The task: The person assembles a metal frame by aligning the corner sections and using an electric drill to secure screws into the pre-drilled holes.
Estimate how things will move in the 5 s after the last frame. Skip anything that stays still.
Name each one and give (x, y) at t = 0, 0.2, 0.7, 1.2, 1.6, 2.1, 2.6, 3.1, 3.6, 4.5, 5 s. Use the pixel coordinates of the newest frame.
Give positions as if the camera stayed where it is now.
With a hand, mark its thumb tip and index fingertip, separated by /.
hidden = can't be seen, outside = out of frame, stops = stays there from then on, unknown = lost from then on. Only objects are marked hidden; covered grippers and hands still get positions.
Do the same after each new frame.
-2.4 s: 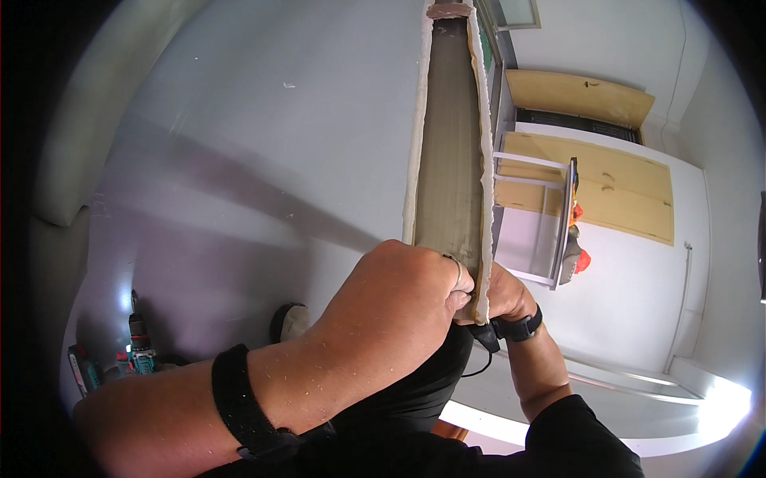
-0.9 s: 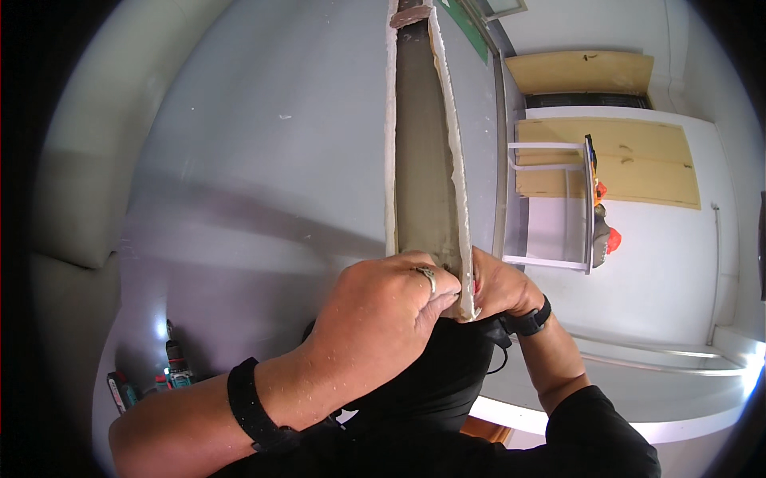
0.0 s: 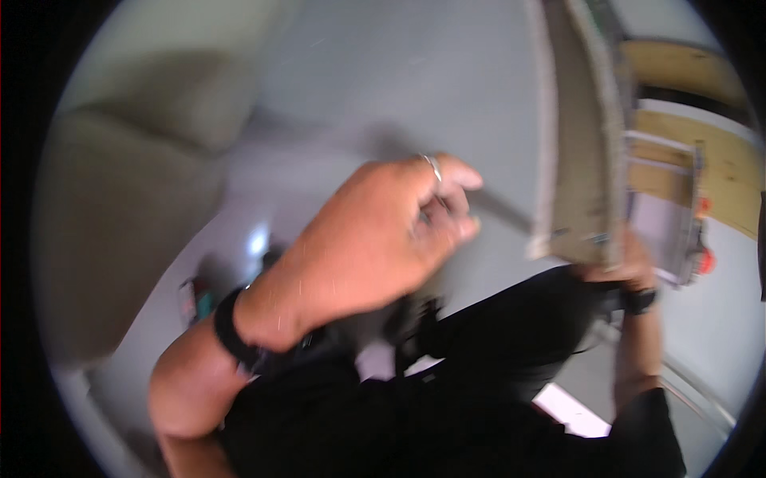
teal and red cordless drill: (221, 305) (221, 305) (250, 303) (376, 254) (447, 232) (431, 219) (421, 217) (426, 213) (456, 196) (505, 172) (337, 155)
large rectangular metal frame: (580, 137) (577, 140) (534, 134) (515, 108) (510, 110) (507, 110) (505, 111) (504, 111) (505, 116) (505, 122) (529, 127)
left hand: (454, 236)/(458, 193) (285, 295)/(282, 275) (240, 314)/(238, 293) (354, 345)/(318, 242) (391, 313)/(367, 253) (390, 306)/(364, 244) (382, 304)/(360, 243) (394, 296)/(360, 233) (398, 299)/(384, 249) (445, 292)/(431, 234) (351, 257)/(337, 207)
right hand: (579, 277)/(573, 223) (583, 268)/(580, 209) (555, 278)/(543, 247) (530, 261)/(514, 241) (524, 266)/(508, 241) (522, 263)/(505, 241) (523, 260)/(501, 238) (522, 261)/(498, 236) (519, 264)/(509, 244) (515, 268)/(508, 242) (529, 271)/(524, 244)

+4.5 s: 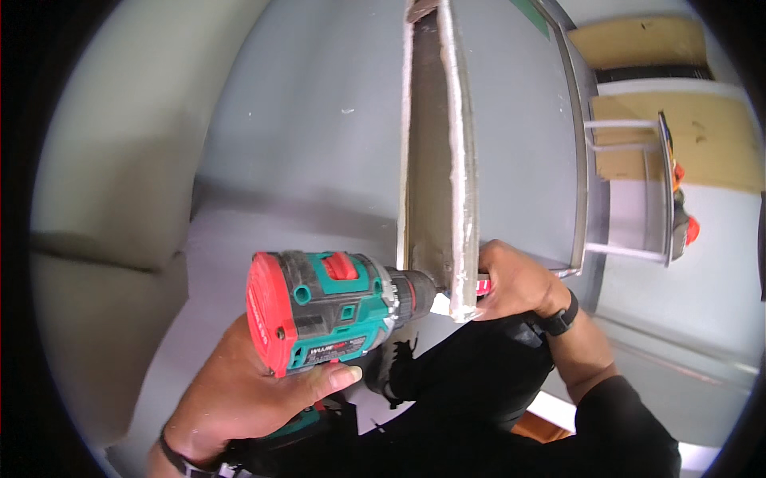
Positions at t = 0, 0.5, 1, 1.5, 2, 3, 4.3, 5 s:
teal and red cordless drill: (329, 308) (223, 293) (317, 297) (318, 309) (326, 311) (325, 304) (325, 354) (317, 288)
large rectangular metal frame: (438, 161) (465, 161) (463, 145) (460, 152) (457, 153) (455, 152) (444, 157) (460, 149)
left hand: (365, 373)/(352, 313) (271, 354)/(260, 303) (341, 392)/(327, 318) (333, 390)/(325, 314) (339, 395)/(326, 311) (340, 393)/(331, 312) (329, 397)/(326, 305) (342, 390)/(334, 322)
right hand: (469, 313)/(460, 286) (485, 314)/(477, 286) (484, 311)/(480, 284) (480, 311)/(479, 287) (475, 313)/(474, 289) (473, 308)/(472, 291) (466, 315)/(468, 295) (472, 321)/(457, 254)

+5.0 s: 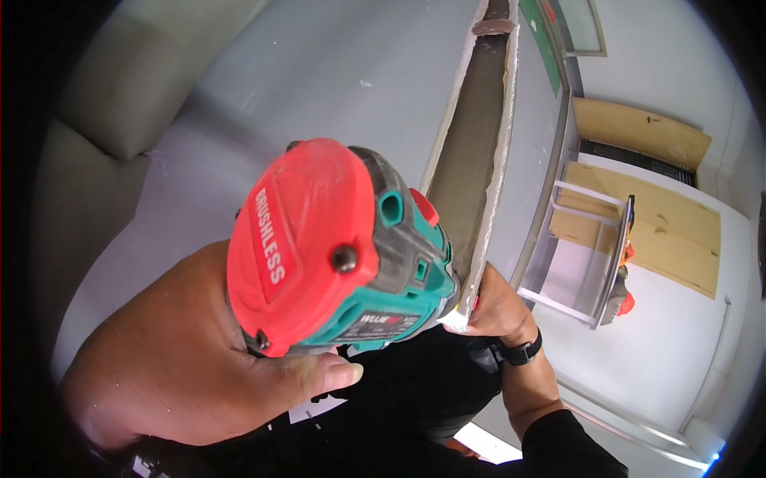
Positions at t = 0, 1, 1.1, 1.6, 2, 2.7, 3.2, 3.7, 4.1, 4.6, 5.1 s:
teal and red cordless drill: (341, 251) (335, 306) (342, 315) (331, 305) (349, 308) (196, 199) (198, 228) (151, 288) hidden hidden hidden
large rectangular metal frame: (475, 161) (472, 175) (470, 170) (468, 176) (465, 169) (371, 79) (398, 24) (532, 134) (427, 89) stops
left hand: (354, 388)/(347, 299) (407, 286)/(423, 192) (405, 285)/(420, 190) (393, 280)/(412, 186) (389, 273)/(410, 180) (202, 250)/(207, 205) (197, 281)/(199, 233) (152, 397)/(108, 222) unknown
right hand: (437, 329)/(435, 259) (441, 320)/(449, 306) (439, 321)/(448, 307) (437, 323)/(445, 305) (435, 321)/(441, 303) (311, 278)/(312, 266) (271, 256)/(273, 250) (405, 304)/(406, 287) (595, 374)/(580, 358) (762, 235)/(757, 224) unknown

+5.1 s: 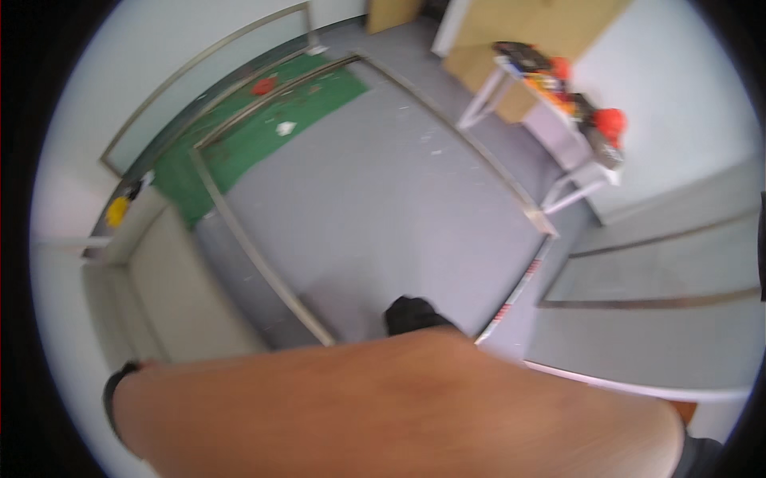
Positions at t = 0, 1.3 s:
left hand: (353, 405)/(349, 397) (226, 158)/(222, 159)
right hand: (182, 399)/(181, 392) (354, 72)/(359, 76)

